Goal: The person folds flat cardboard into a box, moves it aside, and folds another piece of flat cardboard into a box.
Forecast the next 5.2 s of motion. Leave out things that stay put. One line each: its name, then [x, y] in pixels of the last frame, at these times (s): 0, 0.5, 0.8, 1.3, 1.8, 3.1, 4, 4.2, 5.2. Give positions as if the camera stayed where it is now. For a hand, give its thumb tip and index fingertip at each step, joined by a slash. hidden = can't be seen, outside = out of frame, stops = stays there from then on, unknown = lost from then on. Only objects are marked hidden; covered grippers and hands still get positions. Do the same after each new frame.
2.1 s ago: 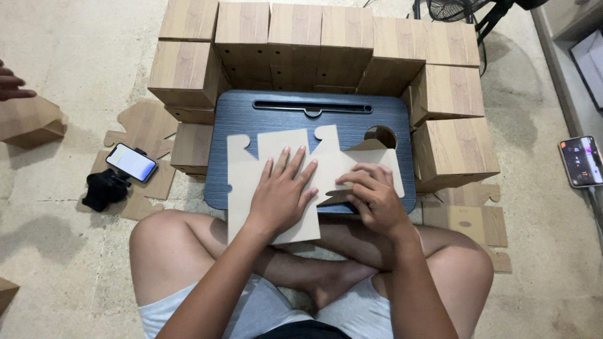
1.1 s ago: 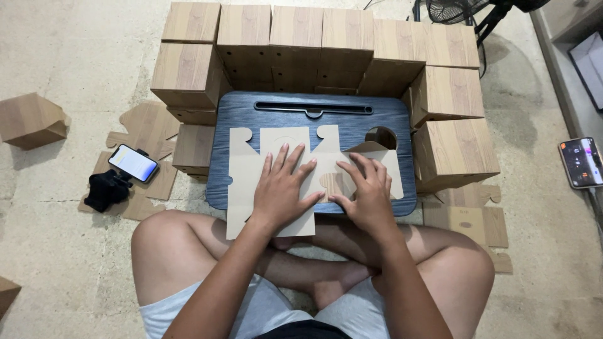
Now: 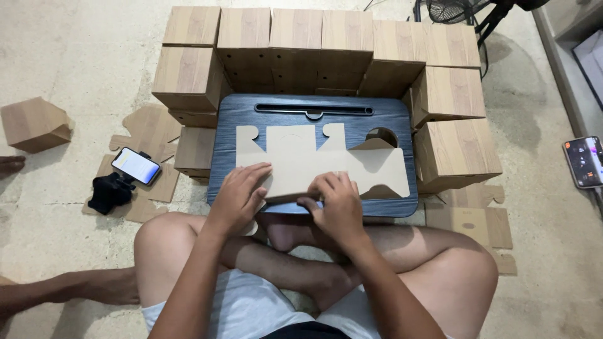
left hand: [269, 188]/[272, 169] [278, 200]/[269, 160] [283, 201]/[274, 163] [271, 193]/[271, 165] [237, 184]/[250, 168] [248, 201]/[241, 162] [234, 153]/[235, 138] [245, 135]/[241, 114] [249, 151]/[260, 160]
right hand: [302, 205]/[310, 194] [310, 198]/[313, 167] [296, 201]/[308, 164] [302, 205]/[294, 196] [269, 221]/[272, 200] [264, 203]/[272, 182] [275, 205]/[277, 192] [278, 209]/[278, 193] [272, 189]/[258, 155]

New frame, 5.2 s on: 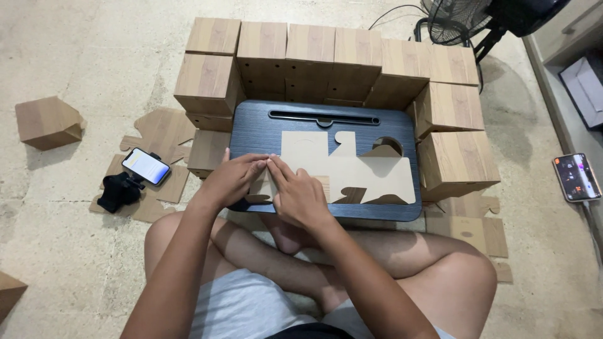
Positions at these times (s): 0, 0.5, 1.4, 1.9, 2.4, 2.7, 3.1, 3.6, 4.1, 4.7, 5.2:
left hand: [264, 155]/[272, 165] [286, 162]/[283, 168] [297, 167]/[288, 173] [295, 169]/[286, 172] [303, 170]/[291, 164] [306, 168]/[289, 166] [309, 165]/[288, 165] [312, 168]/[288, 168] [335, 171]/[300, 174] [359, 182]/[336, 168] [362, 183]/[334, 168]
right hand: [283, 193]/[270, 160] [309, 164]/[296, 138] [314, 160]/[311, 138] [312, 165]/[314, 132] [301, 170]/[303, 172] [311, 173]/[310, 167] [345, 161]/[343, 134] [349, 164]/[351, 156] [333, 178]/[337, 183] [344, 188]/[339, 185] [355, 179]/[349, 185]

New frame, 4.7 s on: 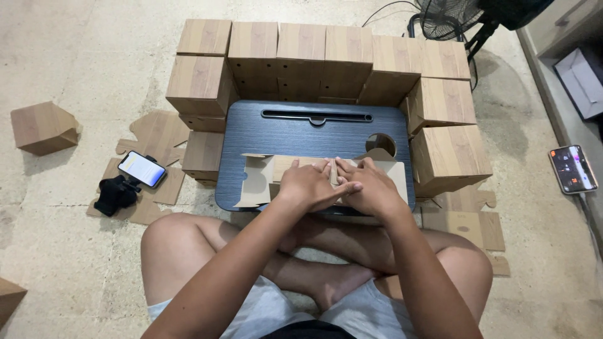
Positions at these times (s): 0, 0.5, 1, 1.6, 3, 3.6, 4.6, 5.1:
wood-grain foldable cardboard box: [320, 181] [322, 182] [320, 181] [321, 182] [318, 187] [308, 186] [289, 178] [296, 174]
left hand: [354, 181]/[331, 167] [357, 182]/[330, 168] [357, 184]/[329, 168] [358, 186]/[330, 168] [298, 229]/[287, 212] [290, 227]/[294, 210] [312, 200]/[314, 192] [319, 193]/[330, 187]
right hand: [340, 187]/[336, 184] [350, 178]/[345, 184] [368, 162]/[366, 159] [376, 173]/[376, 175] [336, 234]/[345, 182] [353, 204]/[345, 178] [364, 224]/[362, 194] [348, 197]/[345, 194]

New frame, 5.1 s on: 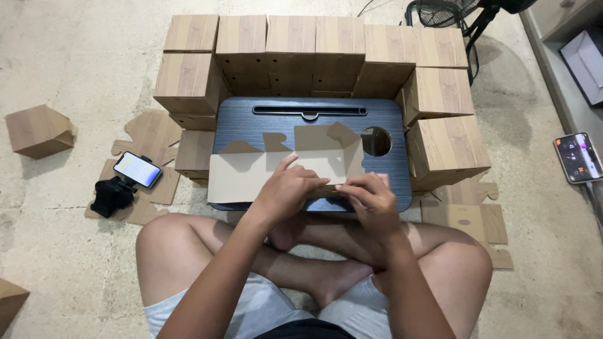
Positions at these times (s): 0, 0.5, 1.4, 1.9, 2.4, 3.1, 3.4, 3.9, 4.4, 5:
wood-grain foldable cardboard box: [290, 169] [289, 168] [286, 170] [286, 169] [292, 166] [297, 164] [298, 164] [305, 158] [320, 173] [335, 171]
left hand: [315, 188]/[326, 183] [314, 189]/[323, 182] [316, 193]/[322, 184] [265, 213]/[267, 190] [290, 195]/[288, 192] [310, 190]/[310, 190] [310, 188]/[309, 188] [286, 190]/[285, 179] [272, 155]/[288, 150] [300, 206]/[304, 200]
right hand: [343, 192]/[340, 189] [342, 187]/[341, 180] [326, 190]/[326, 191] [333, 191]/[325, 188] [334, 189]/[325, 189] [333, 190]/[324, 189] [331, 192]/[328, 192] [302, 223]/[291, 206] [321, 226]/[312, 200] [315, 203]/[312, 199]

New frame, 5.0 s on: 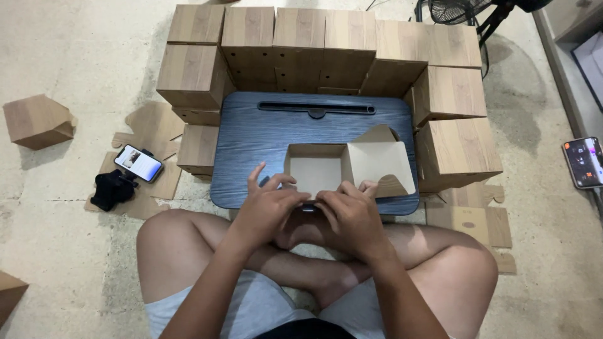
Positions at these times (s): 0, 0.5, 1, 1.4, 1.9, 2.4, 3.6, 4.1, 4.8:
left hand: [303, 204]/[306, 198] [276, 199]/[274, 200] [298, 200]/[299, 199] [301, 199]/[302, 198] [306, 196]/[310, 192] [299, 192]/[304, 187] [300, 190]/[304, 186] [301, 190]/[304, 188] [304, 192]/[305, 190]
right hand: [318, 201]/[315, 198] [325, 198]/[319, 193] [321, 201]/[314, 191] [321, 197]/[316, 189] [326, 191]/[323, 190] [327, 190]/[320, 186] [327, 185]/[330, 185] [323, 191]/[322, 187] [311, 195]/[311, 193]

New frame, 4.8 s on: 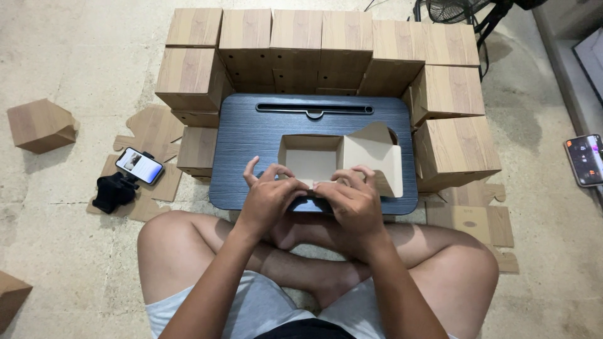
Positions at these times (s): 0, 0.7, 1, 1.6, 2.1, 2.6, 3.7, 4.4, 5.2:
wood-grain foldable cardboard box: [335, 163] [334, 163] [328, 167] [308, 180] [323, 221] [328, 226] [304, 201] [304, 207] [317, 204]
left hand: [304, 191]/[305, 189] [300, 191]/[304, 188] [322, 207]/[281, 174] [299, 215]/[255, 154] [302, 260]/[294, 172] [310, 268]/[313, 184] [307, 214]/[264, 151] [280, 194]/[273, 168] [289, 192]/[284, 171]
right hand: [311, 194]/[310, 191] [310, 208]/[317, 190] [321, 191]/[320, 188] [360, 194]/[367, 182] [360, 229]/[349, 206] [351, 233]/[341, 210] [322, 213]/[341, 164] [335, 225]/[316, 213] [329, 216]/[326, 207]

